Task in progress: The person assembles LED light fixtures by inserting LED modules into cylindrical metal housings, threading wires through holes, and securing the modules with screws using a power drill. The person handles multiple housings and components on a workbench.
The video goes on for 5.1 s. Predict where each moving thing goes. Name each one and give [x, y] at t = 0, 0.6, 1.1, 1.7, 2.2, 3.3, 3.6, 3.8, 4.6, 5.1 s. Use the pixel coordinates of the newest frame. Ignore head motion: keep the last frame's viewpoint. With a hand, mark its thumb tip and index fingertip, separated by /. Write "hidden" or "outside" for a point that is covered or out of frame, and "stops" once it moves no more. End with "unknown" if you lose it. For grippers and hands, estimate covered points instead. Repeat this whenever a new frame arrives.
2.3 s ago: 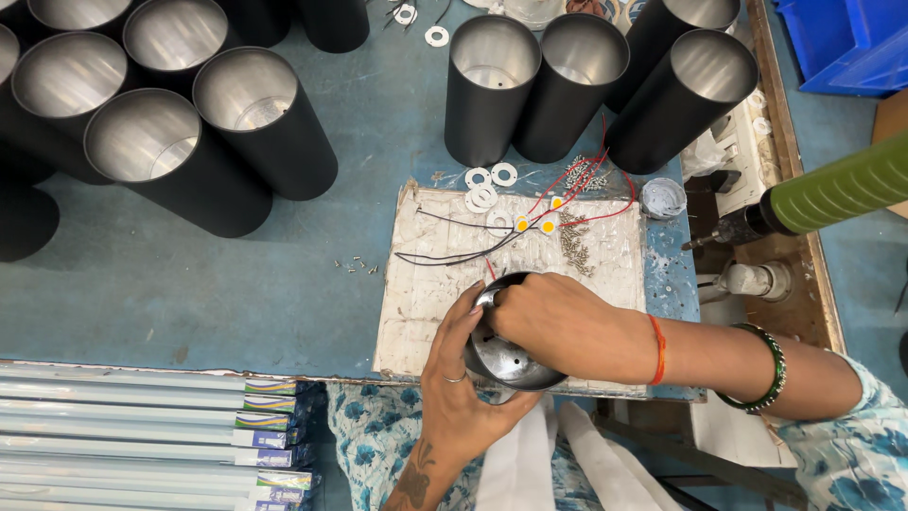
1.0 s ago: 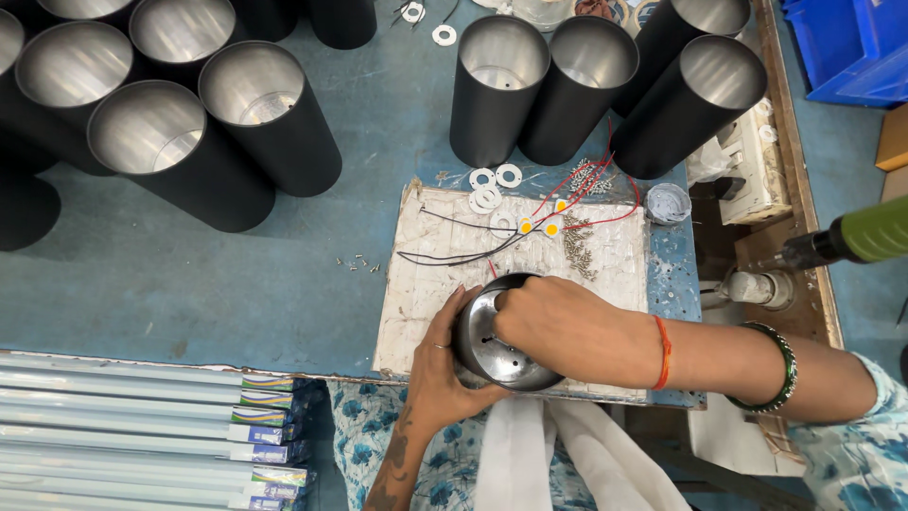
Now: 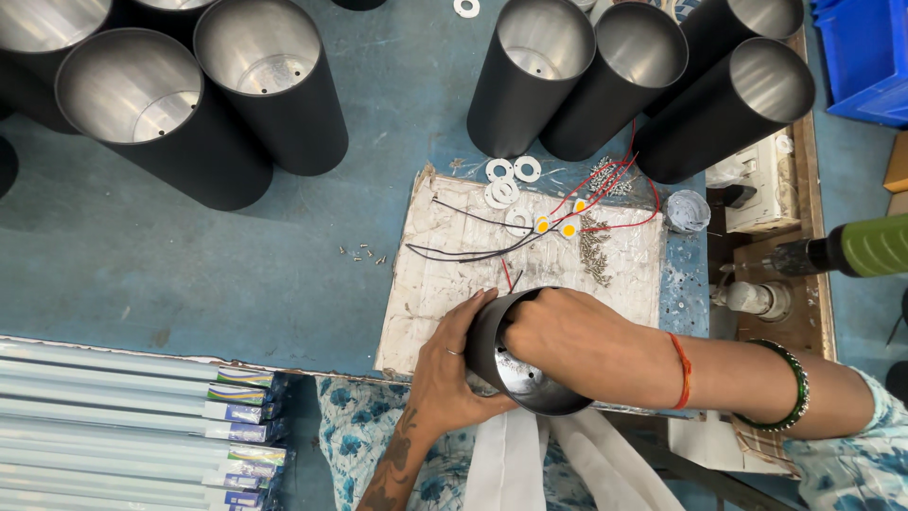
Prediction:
black cylindrical metal housing: [522, 351] [531, 338] [528, 336] [529, 335] [534, 338] [529, 339] [541, 344] [542, 346] [535, 351] [536, 352]
white plastic retaining ring: [526, 169] [526, 169] [531, 168] [536, 166] [573, 319] [523, 340] stops
left hand: [525, 395]/[484, 291] [522, 394]/[480, 287] [519, 386]/[481, 288] [522, 387]/[482, 289] [527, 391]/[485, 289] [533, 397]/[480, 294] [548, 448]/[533, 371] [502, 424]/[504, 385] [478, 414]/[470, 417] [476, 412]/[472, 420]
right hand: [544, 354]/[538, 346] [605, 206]/[604, 192] [539, 181]/[507, 167] [537, 182]/[537, 153] [588, 337]/[587, 280] [550, 353]/[548, 325] [574, 425]/[564, 357] [573, 442]/[554, 365] [579, 426]/[566, 371] [591, 414]/[581, 378]

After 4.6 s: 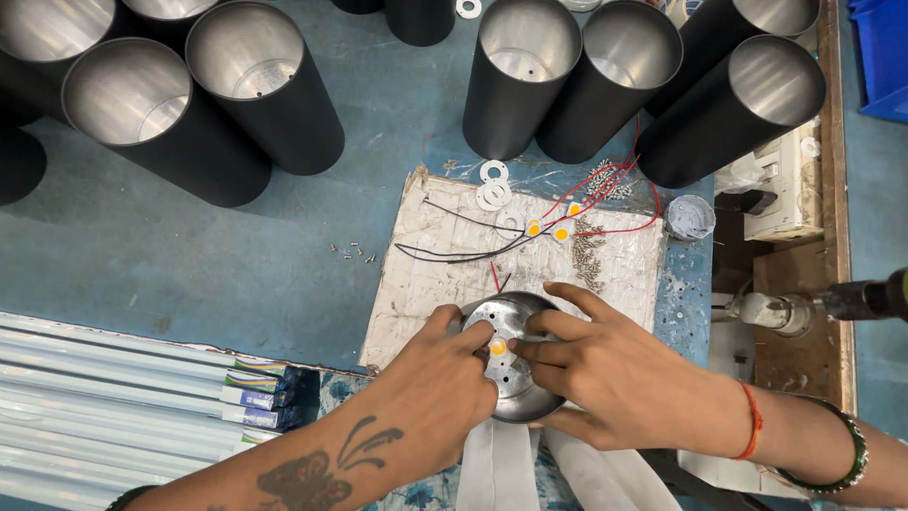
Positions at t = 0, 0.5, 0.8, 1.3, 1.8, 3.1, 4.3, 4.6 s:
left hand: [454, 416]/[445, 419] [452, 414]/[447, 422] [449, 415]/[446, 422] [456, 417]/[447, 419] [452, 417]/[449, 415] [444, 401]/[457, 389] [443, 404]/[448, 387] [444, 397]/[450, 384]
right hand: [554, 435]/[545, 378] [569, 424]/[560, 386] [571, 418]/[564, 388] [556, 428]/[549, 387] [551, 429]/[548, 388] [550, 420]/[543, 381] [553, 425]/[554, 391] [550, 427]/[554, 385]

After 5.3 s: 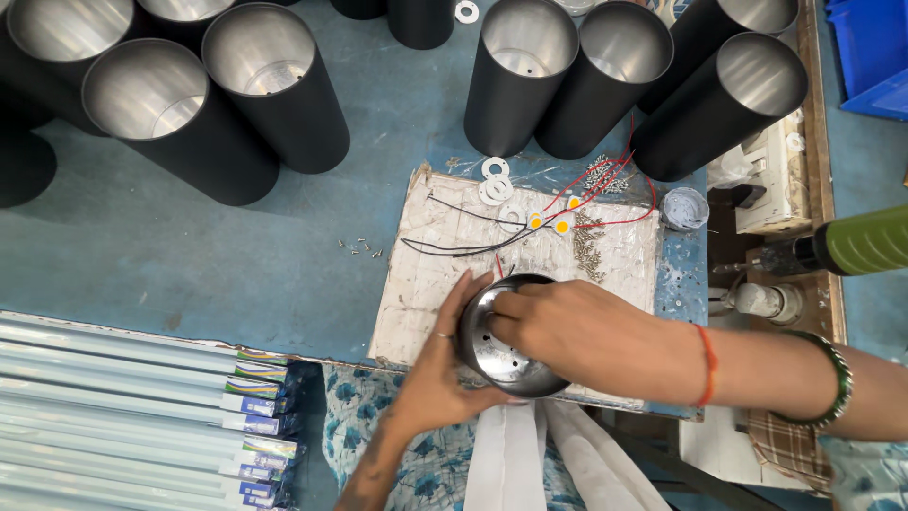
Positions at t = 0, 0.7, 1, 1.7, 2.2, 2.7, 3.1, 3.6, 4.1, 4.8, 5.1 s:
black cylindrical metal housing: [514, 336] [517, 344] [520, 347] [512, 335] [526, 337] [523, 341] [522, 342] [527, 346] [530, 346] [515, 343] [514, 344]
left hand: [517, 401]/[466, 270] [522, 395]/[475, 279] [523, 398]/[476, 285] [515, 404]/[467, 277] [448, 423]/[501, 363] [433, 383]/[461, 356] [416, 385]/[446, 351] [458, 373]/[439, 367] [472, 387]/[455, 386] [462, 378]/[448, 377] [456, 380]/[441, 379]
right hand: [540, 354]/[509, 329] [538, 346]/[514, 333] [536, 349]/[515, 337] [536, 342]/[508, 319] [579, 380]/[574, 355] [557, 399]/[554, 363] [554, 402]/[556, 371] [556, 407]/[560, 376] [549, 414]/[547, 363] [611, 274]/[606, 265] [599, 284]/[597, 278]

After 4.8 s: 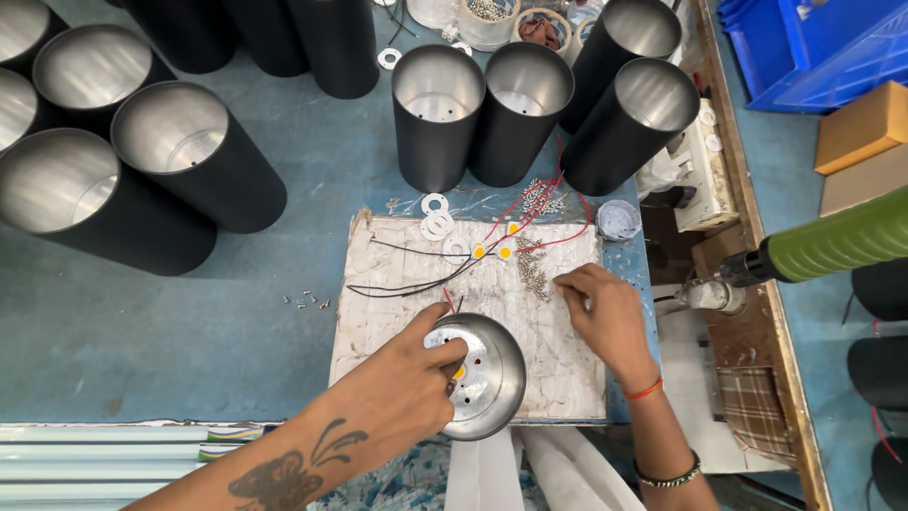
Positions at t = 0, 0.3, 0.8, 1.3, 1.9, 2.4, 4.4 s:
black cylindrical metal housing: [471, 375] [470, 376] [469, 372] [468, 376] [460, 383] [464, 378] [497, 352]
green electric screwdriver: [823, 244] [823, 244] [823, 244] [823, 244] [823, 244] [823, 244] [725, 349]
small silver screw: hidden hidden [537, 296] [558, 302] [660, 290] [646, 307] [571, 389]
left hand: [421, 420]/[407, 420] [415, 422]/[401, 423] [409, 423]/[396, 420] [411, 415]/[401, 412] [409, 416]/[395, 415] [403, 417]/[392, 417] [441, 397]/[433, 402]
right hand: [563, 289]/[557, 281] [553, 300]/[551, 294] [544, 307]/[543, 295] [564, 306]/[568, 300] [666, 299]/[684, 279] [655, 312]/[664, 296] outside/[887, 337]

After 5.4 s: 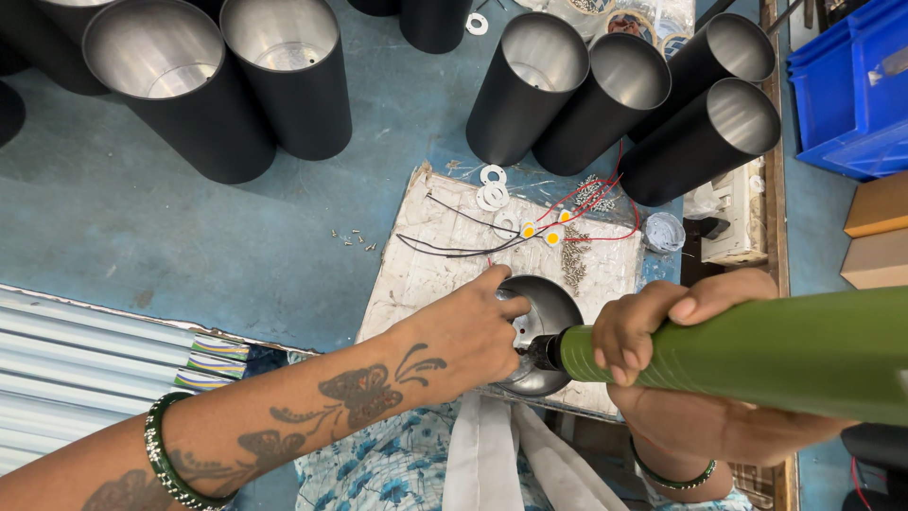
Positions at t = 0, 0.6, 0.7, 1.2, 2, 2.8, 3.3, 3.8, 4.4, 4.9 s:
black cylindrical metal housing: [531, 335] [527, 338] [527, 338] [526, 328] [512, 332] stops
green electric screwdriver: [738, 355] [737, 363] [737, 360] [772, 360] [809, 386] [761, 366] [762, 381] [763, 398] [724, 393] [710, 393]
left hand: [472, 367]/[458, 372] [483, 374]/[468, 378] [482, 373]/[467, 378] [461, 360]/[454, 361] [592, 446]/[623, 404] [568, 322]/[571, 307] [544, 439]/[553, 429] [474, 392]/[485, 379] [499, 384]/[511, 381] [503, 391]/[515, 390]
right hand: [880, 393]/[690, 327] [815, 399]/[637, 326] [819, 392]/[637, 325] outside/[850, 348] outside/[879, 363] [848, 350]/[822, 364] unknown

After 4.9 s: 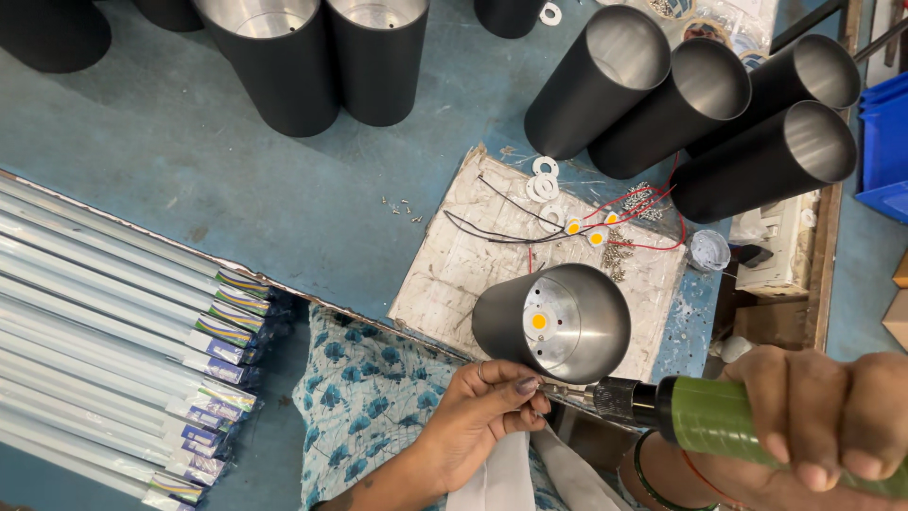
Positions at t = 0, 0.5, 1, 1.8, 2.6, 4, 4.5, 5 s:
green electric screwdriver: [738, 417] [759, 434] [788, 344] [766, 332] [766, 330] [798, 352] stops
small silver screw: [543, 385] [545, 393] [557, 315] [545, 309] [544, 309] [578, 323] stops
left hand: [526, 381]/[537, 383] [503, 378]/[529, 392] [527, 382]/[494, 265] [532, 393]/[509, 268] [527, 387]/[512, 272] [567, 335]/[580, 324] [557, 327]/[569, 321] [560, 331]/[571, 325]
right hand: [904, 459]/[861, 474] outside/[885, 501] outside/[848, 324] outside/[767, 308] outside/[771, 306] outside outside outside

